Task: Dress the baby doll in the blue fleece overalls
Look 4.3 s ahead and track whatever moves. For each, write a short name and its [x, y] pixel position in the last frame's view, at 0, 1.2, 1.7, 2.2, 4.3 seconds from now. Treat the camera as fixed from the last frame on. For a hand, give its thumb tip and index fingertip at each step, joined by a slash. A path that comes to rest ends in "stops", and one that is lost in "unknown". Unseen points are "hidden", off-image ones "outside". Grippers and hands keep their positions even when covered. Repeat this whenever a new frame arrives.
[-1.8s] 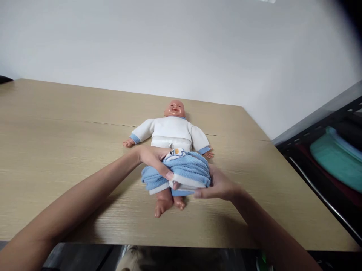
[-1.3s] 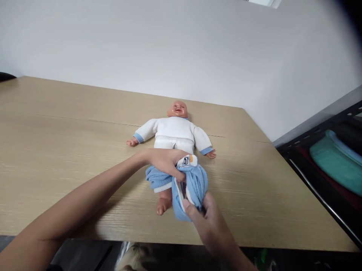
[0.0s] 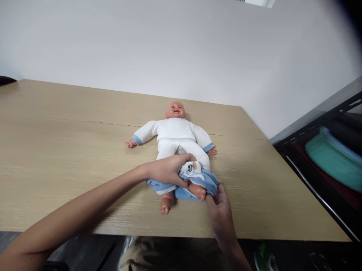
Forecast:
blue fleece overalls: [187, 182] [173, 166] [173, 164] [172, 158] [171, 160]
left hand: [187, 186]/[195, 168] [160, 147]/[156, 152] [161, 140]/[159, 140] [166, 133]/[159, 140] [160, 132]/[161, 135]
right hand: [202, 189]/[206, 179] [192, 152]/[189, 151] [188, 151]/[189, 149] [187, 138]/[187, 140] [190, 137]/[191, 139]

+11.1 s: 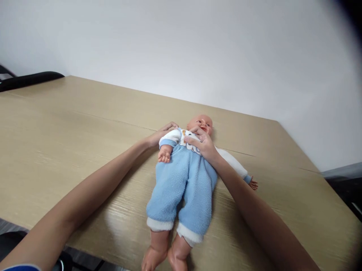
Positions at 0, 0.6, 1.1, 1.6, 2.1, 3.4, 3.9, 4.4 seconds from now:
right hand: [184, 138]/[189, 137] [186, 135]/[192, 136] [191, 138]/[192, 140] [226, 173]/[230, 159] [242, 162]/[254, 149] unknown

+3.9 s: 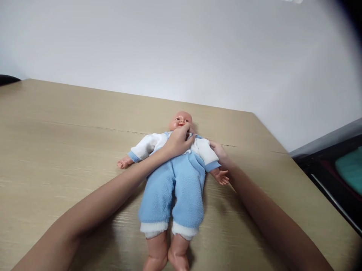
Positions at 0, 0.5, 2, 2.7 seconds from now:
left hand: [194, 137]/[192, 136] [191, 136]/[194, 133] [209, 157]/[203, 158] [213, 162]/[214, 146]

